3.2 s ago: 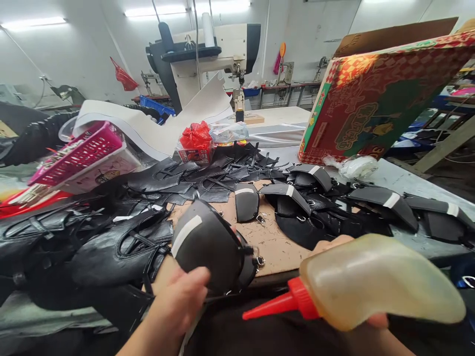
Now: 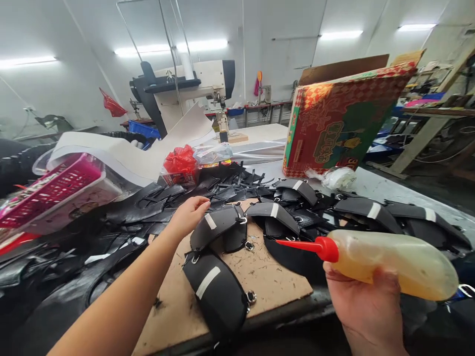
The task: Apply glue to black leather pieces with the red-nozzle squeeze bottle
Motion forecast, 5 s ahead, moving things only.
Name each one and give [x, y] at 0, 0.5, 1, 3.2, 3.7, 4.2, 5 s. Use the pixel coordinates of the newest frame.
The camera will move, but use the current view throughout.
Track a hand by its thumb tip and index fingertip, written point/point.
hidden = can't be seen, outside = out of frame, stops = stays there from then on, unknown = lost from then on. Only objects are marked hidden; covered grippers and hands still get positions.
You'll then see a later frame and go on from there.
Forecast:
red-nozzle glue squeeze bottle: [379, 262] [238, 262] [236, 284] [328, 287] [337, 289] [349, 292] [370, 281]
black leather piece with white stripe: [216, 291] [216, 291] [216, 291] [189, 314] [187, 304] [184, 288] [215, 338]
left hand: [212, 207]/[210, 210] [205, 320]/[200, 314] [198, 355]/[187, 351] [179, 321]/[183, 291] [175, 309]/[180, 281] [163, 272]/[174, 254] [205, 355]/[232, 297]
right hand: [385, 264]/[368, 245] [245, 257]/[240, 254] [242, 277]/[233, 264] [298, 311]/[302, 275] unknown

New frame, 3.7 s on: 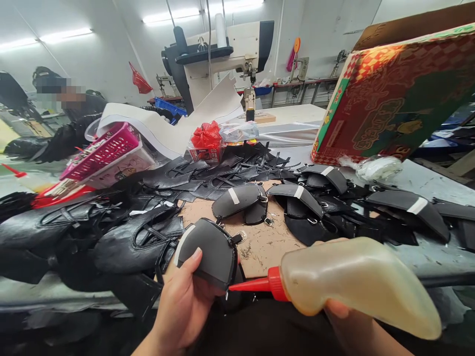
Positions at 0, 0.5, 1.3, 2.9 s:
red-nozzle glue squeeze bottle: [358, 257] [374, 257] [402, 249] hidden
black leather piece with white stripe: [208, 253] [206, 241] [232, 279] [222, 245]
left hand: [206, 247]/[207, 231] [197, 218]/[204, 209] [234, 278]/[257, 245] [232, 231]/[236, 208]

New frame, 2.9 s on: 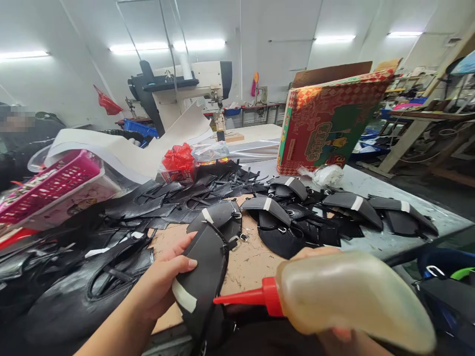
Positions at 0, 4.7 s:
black leather piece with white stripe: [200, 277] [258, 227]
left hand: [202, 262]/[208, 234] [183, 250]/[189, 232]

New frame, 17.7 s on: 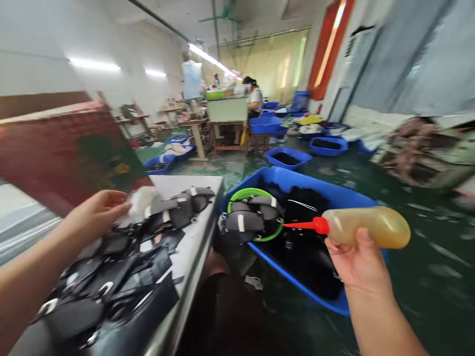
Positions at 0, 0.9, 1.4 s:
red-nozzle glue squeeze bottle: [360, 227] outside outside
black leather piece with white stripe: hidden [333, 252] [316, 270]
left hand: [138, 204]/[133, 199] [310, 249]/[312, 243] [279, 260]/[292, 252]
right hand: [366, 229]/[354, 217] outside outside

